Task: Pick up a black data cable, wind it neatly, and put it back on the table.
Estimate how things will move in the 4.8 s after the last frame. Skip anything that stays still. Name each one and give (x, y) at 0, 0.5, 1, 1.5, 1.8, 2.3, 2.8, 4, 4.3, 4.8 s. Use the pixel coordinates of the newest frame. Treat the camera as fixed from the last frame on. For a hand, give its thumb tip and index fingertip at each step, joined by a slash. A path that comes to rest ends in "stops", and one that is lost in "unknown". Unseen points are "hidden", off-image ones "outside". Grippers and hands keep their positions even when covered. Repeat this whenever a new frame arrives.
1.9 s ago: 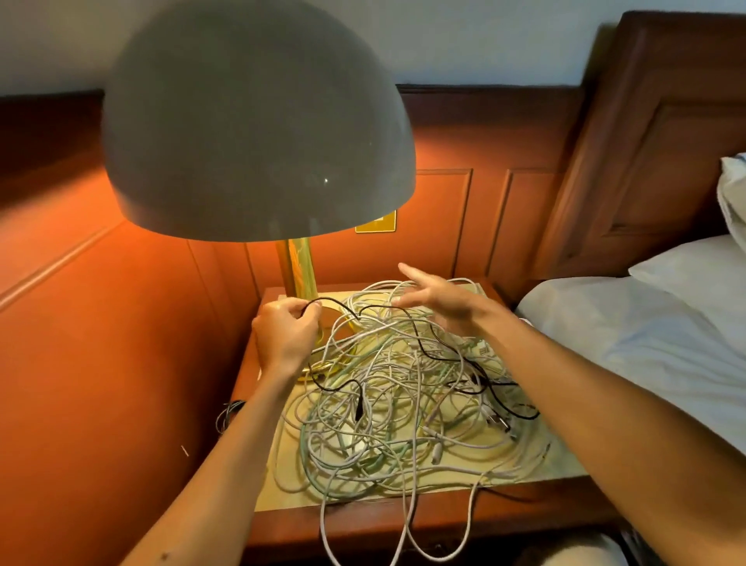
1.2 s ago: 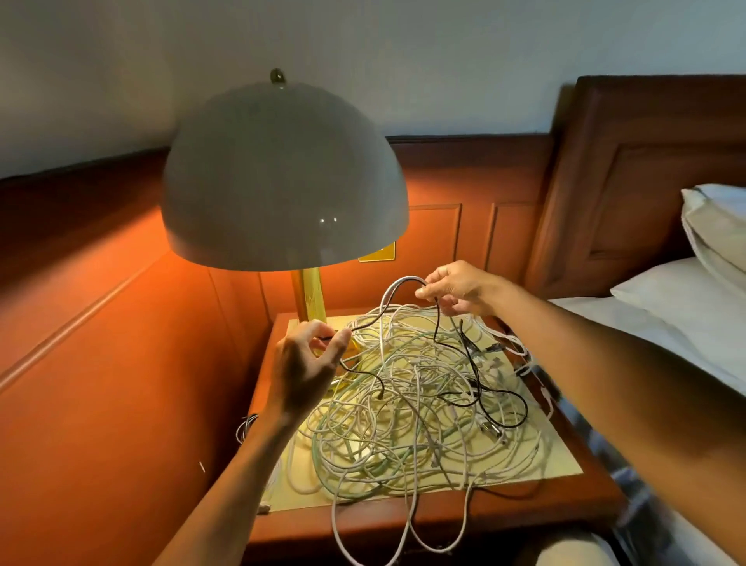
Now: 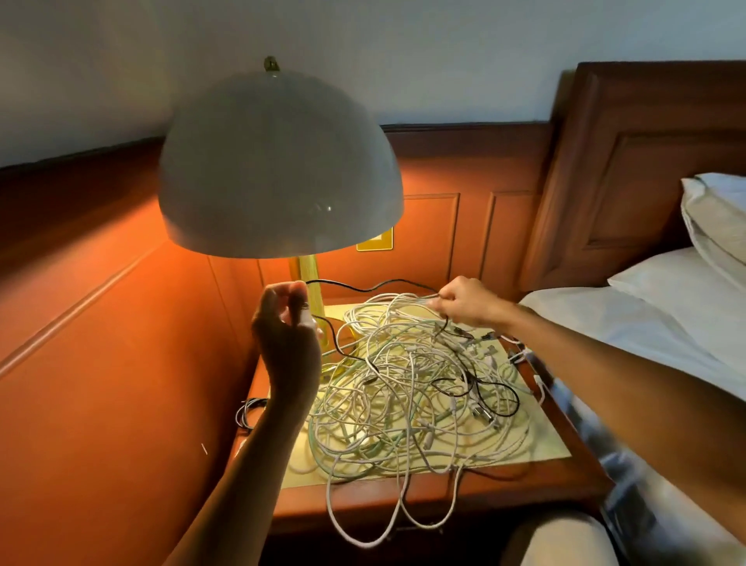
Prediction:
black data cable: (402, 281) (451, 214) (486, 187) (500, 346) outside outside (451, 561) outside outside outside
left hand: (297, 284)/(307, 291) (335, 310)/(336, 325) (318, 278)/(315, 288) (364, 417)/(354, 403) (332, 550)/(339, 542) outside outside (334, 549)/(352, 539) outside outside
right hand: (426, 303)/(444, 318) (476, 200)/(472, 239) (518, 161)/(514, 184) (525, 395)/(526, 430) outside outside outside/(493, 521) outside outside (421, 536)/outside

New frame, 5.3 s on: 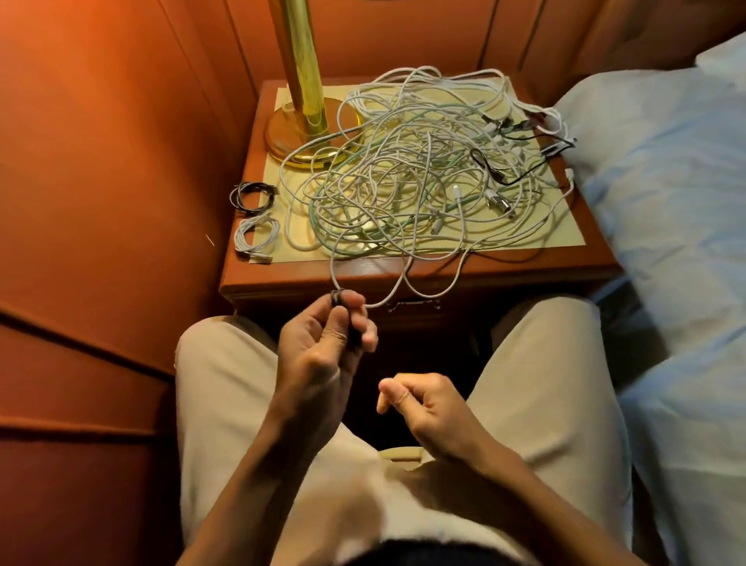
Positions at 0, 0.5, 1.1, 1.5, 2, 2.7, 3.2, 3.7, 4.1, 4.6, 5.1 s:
black data cable: (347, 321) (428, 365) (421, 358) (357, 311) (423, 352) (317, 312) (393, 365) (321, 311) (394, 366) (383, 360) (390, 339)
left hand: (355, 307)/(366, 308) (429, 372)/(447, 387) (427, 366)/(439, 381) (316, 275)/(376, 284) (413, 344)/(447, 351) (306, 286)/(328, 284) (395, 343)/(422, 377) (305, 279)/(331, 291) (396, 338)/(397, 392) (375, 296)/(369, 377) (376, 334)/(397, 343)
right hand: (382, 377)/(379, 410) (430, 308)/(426, 349) (430, 298)/(437, 335) (385, 375)/(377, 401) (447, 314)/(452, 344) (369, 411)/(366, 420) (403, 301)/(412, 330) (364, 376)/(364, 392) (392, 371)/(395, 346) (372, 365)/(384, 363) (406, 317)/(415, 348)

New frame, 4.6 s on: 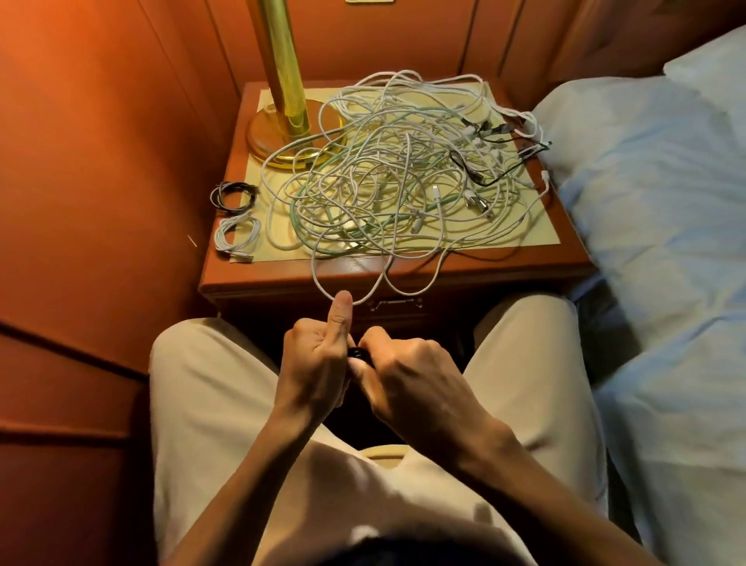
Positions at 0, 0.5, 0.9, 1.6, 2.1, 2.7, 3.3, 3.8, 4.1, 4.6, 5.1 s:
black data cable: (359, 355) (367, 334) (365, 347) (387, 339) (406, 346) (415, 324) (409, 332) (424, 341) (447, 353) (442, 376) (421, 365)
left hand: (350, 290)/(346, 372) (353, 329)/(375, 339) (347, 335)/(348, 362) (368, 330)/(365, 350) (389, 334)/(394, 360) (401, 310)/(393, 328) (393, 310)/(395, 337) (396, 336)/(436, 354) (420, 341)/(436, 365) (425, 368)/(436, 383) (421, 346)/(430, 368)
right hand: (347, 359)/(361, 358) (382, 312)/(390, 341) (406, 335)/(391, 342) (385, 345)/(400, 320) (411, 353)/(401, 346) (422, 328)/(412, 343) (454, 341)/(444, 349) (449, 345)/(432, 337) (489, 350)/(450, 337) (456, 367)/(448, 359) (423, 367)/(426, 343)

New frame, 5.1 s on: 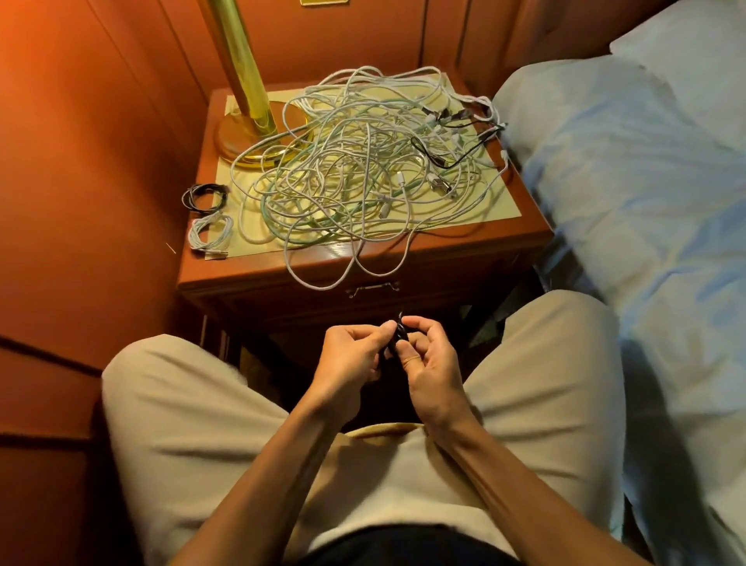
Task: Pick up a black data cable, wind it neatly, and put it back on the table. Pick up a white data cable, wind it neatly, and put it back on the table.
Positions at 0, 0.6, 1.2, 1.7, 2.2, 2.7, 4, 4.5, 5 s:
black data cable: (396, 340) (429, 377) (405, 341) (379, 356) (380, 349) (377, 351) (202, 211) (204, 221) (220, 212)
left hand: (394, 322)/(404, 342) (429, 377)/(431, 381) (376, 357)/(381, 350) (362, 381)/(381, 382) (370, 345)/(374, 341) (369, 347)/(379, 347) (188, 253)/(175, 236) (189, 246)/(195, 231) (221, 212)/(224, 183)
right hand: (399, 342)/(399, 319) (433, 378)/(423, 369) (427, 347)/(416, 337) (400, 351)/(386, 350) (398, 360)/(391, 369) (384, 349)/(383, 331) (216, 192)/(200, 188) (208, 211)/(191, 203) (325, 164)/(293, 144)

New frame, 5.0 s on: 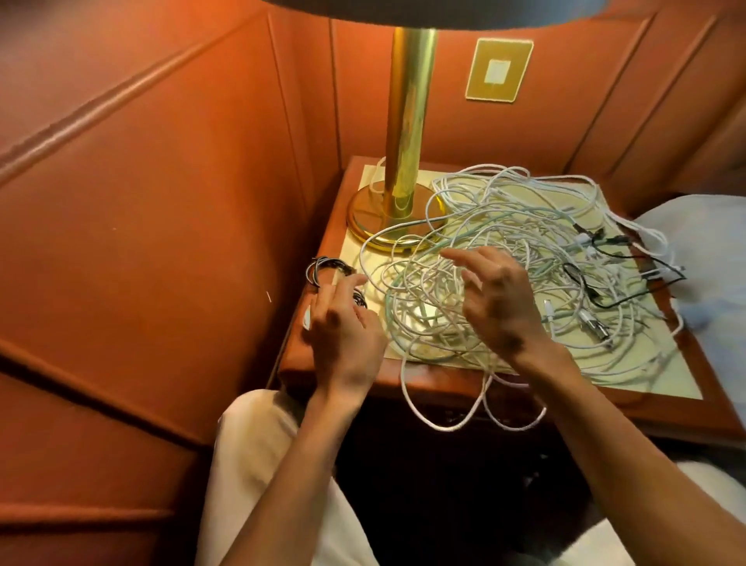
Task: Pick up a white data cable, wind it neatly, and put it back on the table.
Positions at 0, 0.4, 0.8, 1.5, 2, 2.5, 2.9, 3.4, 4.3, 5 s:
white data cable: (519, 303) (519, 303) (579, 263) (617, 296) (511, 366) (617, 202) (549, 214) (537, 248) outside (531, 490)
left hand: (354, 309)/(364, 277) (484, 279)/(491, 263) (511, 279)/(507, 284) (478, 345)/(483, 335) (480, 361)/(463, 358) (550, 128)/(549, 131) (466, 165)/(483, 169) (476, 153)/(524, 179) (560, 287)/(568, 258) (485, 326)/(539, 271)
right hand: (474, 278)/(446, 250) (533, 265)/(563, 235) (591, 192)/(568, 203) (684, 222)/(653, 226) (512, 375)/(555, 370) (626, 244)/(618, 229) (557, 319)/(563, 285) (506, 287)/(513, 288) outside (561, 481)/(521, 522)

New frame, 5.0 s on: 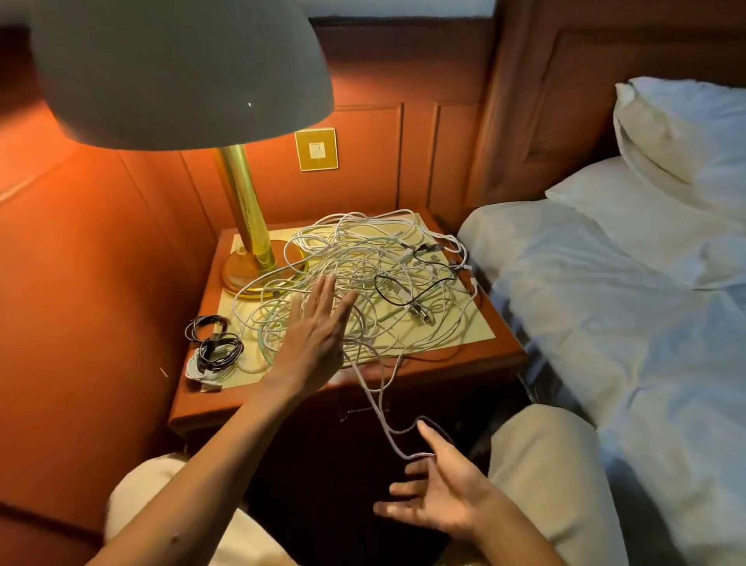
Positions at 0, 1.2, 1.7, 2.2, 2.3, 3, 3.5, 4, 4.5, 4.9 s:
white data cable: (394, 443) (401, 460) (374, 505) (334, 428) (321, 429) (311, 437) (331, 437) (342, 444) (295, 447) (330, 434)
left hand: (327, 330)/(351, 280) (311, 361)/(323, 305) (313, 433)/(346, 444) (286, 448)/(295, 460) (301, 447)/(312, 460) (308, 424)/(313, 401) (318, 448)/(321, 430) (345, 461)/(350, 482) (213, 393)/(284, 384) (330, 416)/(353, 433)
right hand: (410, 426)/(398, 474) (402, 378)/(389, 373) (365, 433)/(356, 432) (376, 447)/(377, 452) (379, 452)/(388, 416) (322, 445)/(308, 462) (347, 425)/(334, 442) (353, 409)/(342, 425) (317, 516)/(313, 497) (345, 398)/(337, 417)

